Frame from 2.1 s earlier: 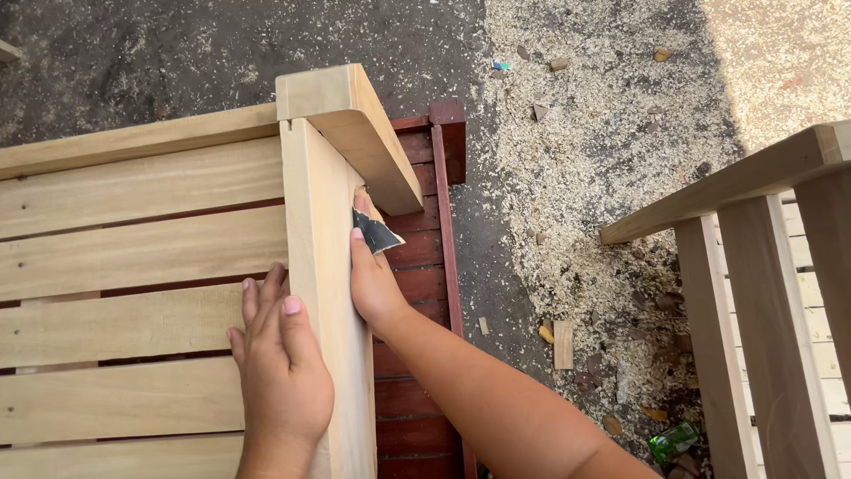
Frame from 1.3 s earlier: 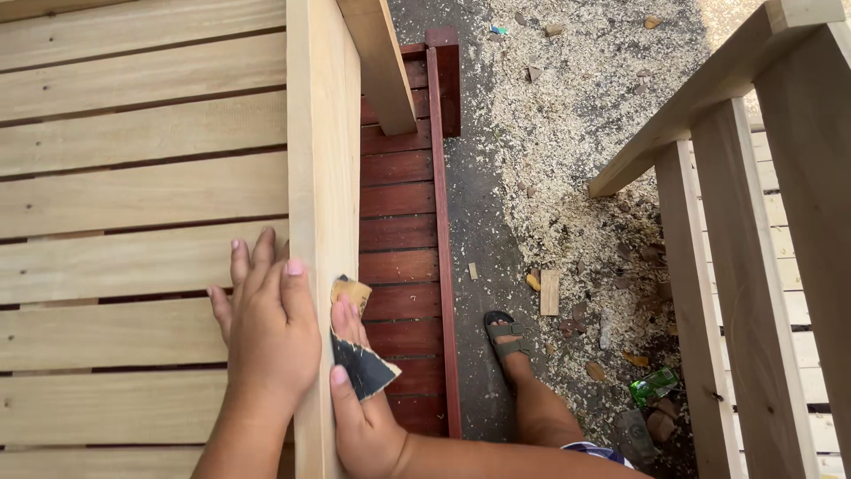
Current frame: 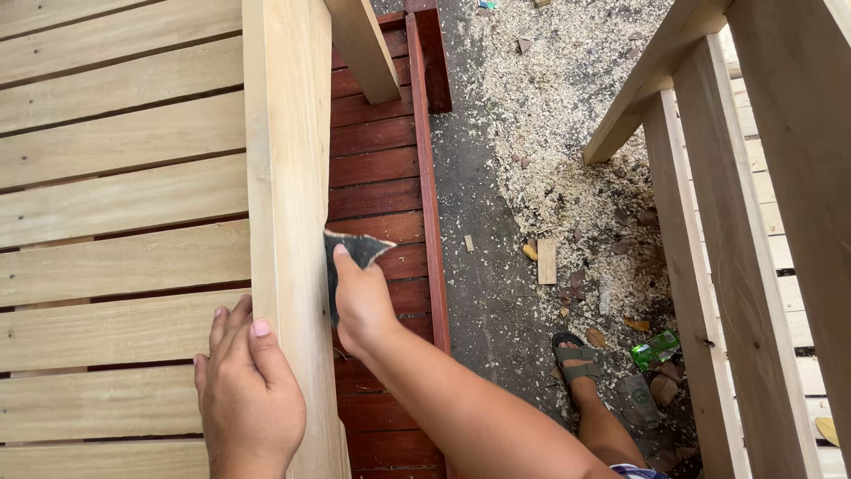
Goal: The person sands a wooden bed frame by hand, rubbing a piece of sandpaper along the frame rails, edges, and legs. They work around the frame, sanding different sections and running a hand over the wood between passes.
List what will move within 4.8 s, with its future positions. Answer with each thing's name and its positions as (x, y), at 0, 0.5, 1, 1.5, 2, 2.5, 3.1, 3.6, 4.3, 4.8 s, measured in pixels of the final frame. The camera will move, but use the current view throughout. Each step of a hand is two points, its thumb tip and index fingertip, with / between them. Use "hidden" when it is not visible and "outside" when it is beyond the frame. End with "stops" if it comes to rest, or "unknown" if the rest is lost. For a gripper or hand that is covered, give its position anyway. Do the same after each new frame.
black piece of sandpaper: (351, 253) (358, 326) (403, 294) (306, 335) (301, 336) (303, 331) (302, 334) (301, 333) (363, 288) (344, 231)
thin wood splinter: hidden hidden hidden hidden (312, 279) (319, 280) (316, 283) (349, 250) (388, 212) (388, 212)
left hand: (257, 323)/(260, 304) (256, 323)/(258, 302) (378, 343)/(338, 289) (317, 387)/(300, 383) (308, 382)/(297, 378) (314, 376)/(300, 372) (311, 381)/(298, 384) (310, 380)/(299, 374) (295, 302)/(232, 288) (290, 287)/(258, 278)
right hand: (341, 252)/(318, 255) (332, 290)/(322, 286) (372, 314)/(369, 303) (314, 245)/(303, 247) (311, 238)/(307, 240) (323, 269)/(315, 264) (319, 276)/(316, 270) (326, 226)/(326, 236) (370, 273)/(356, 278) (331, 236)/(304, 238)

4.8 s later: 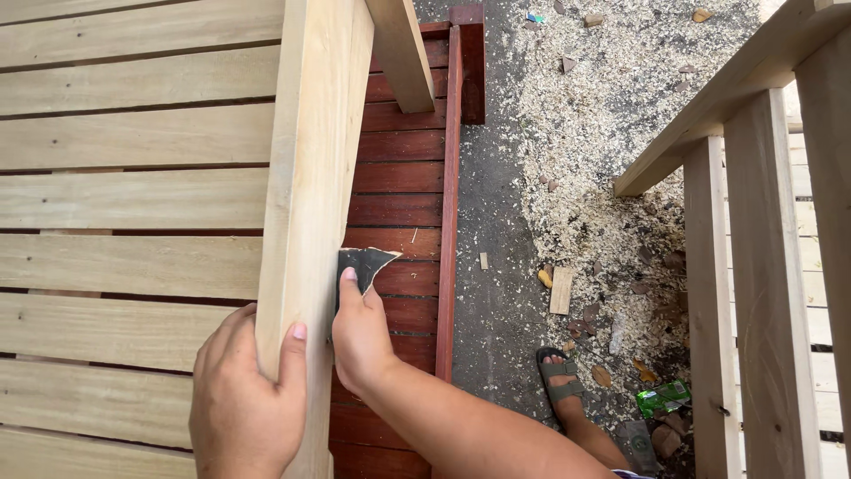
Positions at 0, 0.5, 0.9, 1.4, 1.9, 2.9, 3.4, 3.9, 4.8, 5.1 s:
black piece of sandpaper: (363, 266) (340, 299) (317, 286) (337, 369) (330, 330) (341, 335) (348, 261) (352, 199) (362, 222) (353, 325)
left hand: (298, 327)/(269, 310) (287, 313)/(277, 318) (244, 307)/(265, 293) (240, 306)/(271, 296) (239, 307)/(264, 293) (237, 316)/(270, 301) (267, 274)/(264, 249) (258, 268)/(271, 240) (274, 226)/(284, 212) (289, 278)/(276, 254)
right hand: (349, 272)/(322, 268) (325, 322)/(318, 283) (295, 325)/(296, 265) (310, 365)/(308, 313) (305, 347)/(318, 295) (314, 315)/(335, 274) (325, 263)/(345, 232) (329, 223)/(348, 194) (339, 227)/(334, 211) (323, 339)/(314, 326)

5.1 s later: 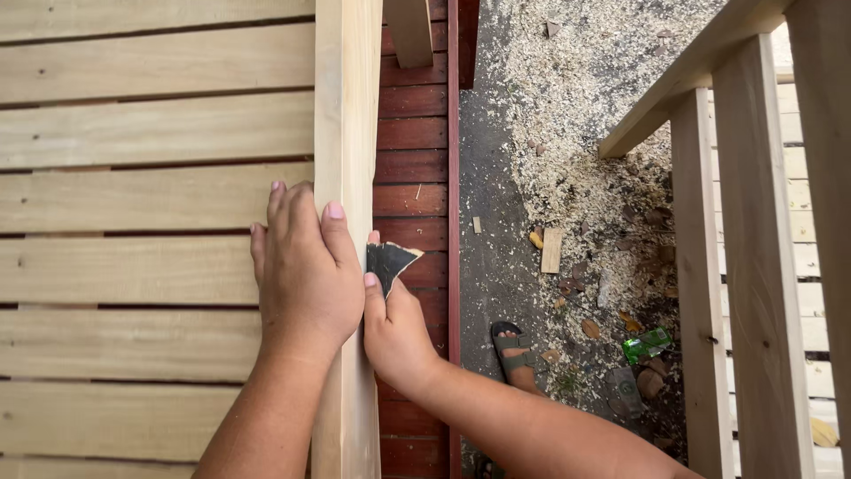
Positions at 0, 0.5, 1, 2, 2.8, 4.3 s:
black piece of sandpaper: (390, 262) outside (388, 463) (392, 417) (317, 339) outside
left hand: (332, 209)/(310, 190) outside/(310, 453) outside/(312, 472) outside (326, 366)/(308, 332) outside
right hand: (363, 275)/(347, 266) outside (368, 461)/(366, 410) (450, 375)/(446, 348) (391, 320)/(371, 302) outside

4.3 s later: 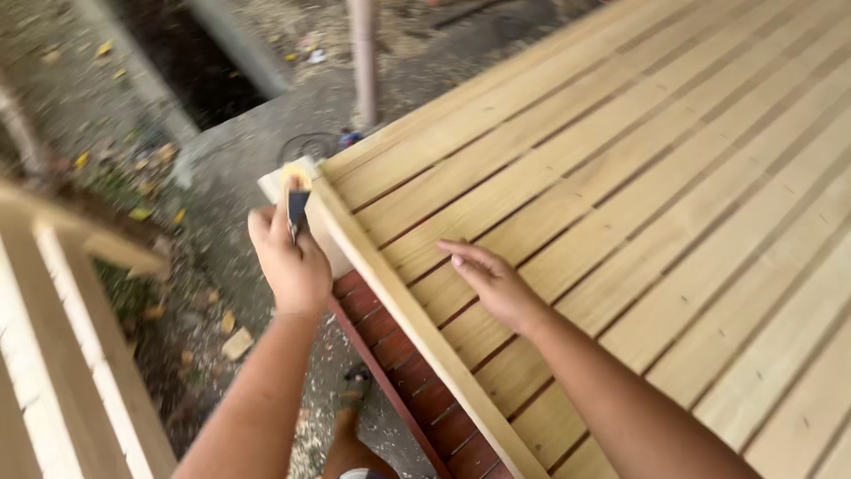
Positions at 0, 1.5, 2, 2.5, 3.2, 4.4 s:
black piece of sandpaper: (296, 202) (409, 323) (456, 369) (416, 320) (432, 319) (429, 318)
left hand: (302, 230)/(299, 193) (428, 325)/(413, 327) (456, 353)/(444, 349) (432, 335)/(428, 334) (443, 328)/(440, 331) (431, 318)/(441, 315)
right hand: (457, 262)/(443, 248) (450, 284)/(437, 275) (447, 278)/(434, 273) (446, 275)/(433, 272) (434, 285)/(429, 271) (435, 281)/(431, 265)

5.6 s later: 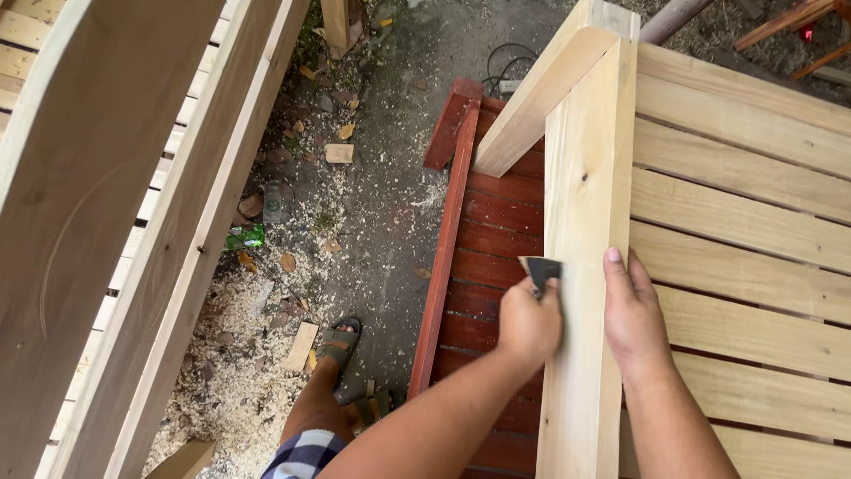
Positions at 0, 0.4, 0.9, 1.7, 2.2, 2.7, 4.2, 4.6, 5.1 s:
black piece of sandpaper: (541, 271) (542, 265) (535, 272) (554, 312) (550, 257) (543, 294) (556, 300) (557, 319) (614, 367)
left hand: (559, 275)/(571, 283) (554, 280)/(560, 283) (558, 285)/(571, 295) (566, 302)/(574, 288) (561, 282)/(568, 289) (563, 283)/(567, 272) (558, 311)/(558, 293) (569, 323)/(569, 301) (635, 364)/(656, 320)
right hand: (614, 252)/(600, 241) (618, 250)/(604, 237) (620, 250)/(604, 239) (621, 251)/(600, 239) (622, 251)/(601, 243) (618, 254)/(603, 241) (617, 252)/(603, 243) (626, 256)/(602, 247) (726, 293)/(636, 241)

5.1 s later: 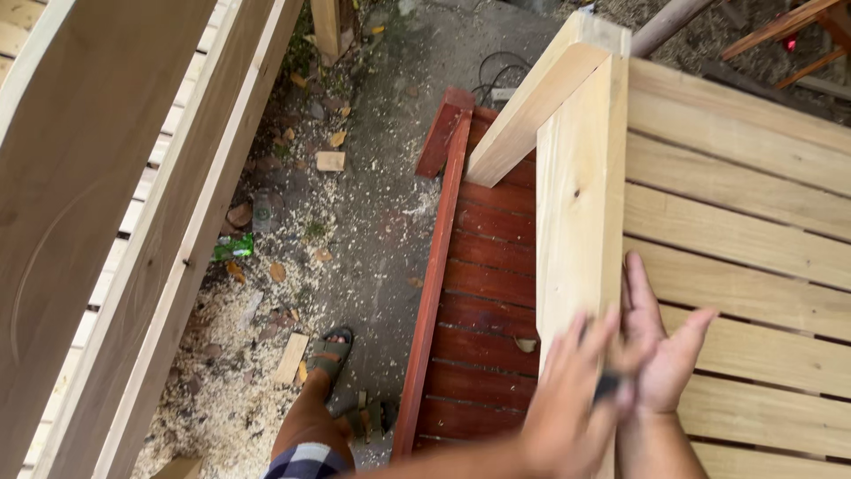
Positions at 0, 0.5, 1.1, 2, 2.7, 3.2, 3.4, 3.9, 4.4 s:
black piece of sandpaper: (608, 385) (611, 399) (615, 287) (564, 325) (566, 221) (589, 178) (578, 170) (584, 321) (549, 440)
left hand: (629, 381)/(650, 338) (628, 389)/(647, 343) (616, 314)/(631, 274) (561, 357)/(580, 328) (548, 225)/(576, 211) (578, 191)/(595, 161) (575, 173)/(586, 166) (597, 303)/(601, 265) (572, 428)/(566, 373)
right hand: (719, 310)/(628, 255) (737, 334)/(644, 265) (733, 337)/(659, 273) (669, 331)/(638, 290) (609, 259)/(596, 231) (608, 270)/(600, 242) (610, 274)/(601, 246) (635, 282)/(609, 250) (611, 325)/(612, 289)

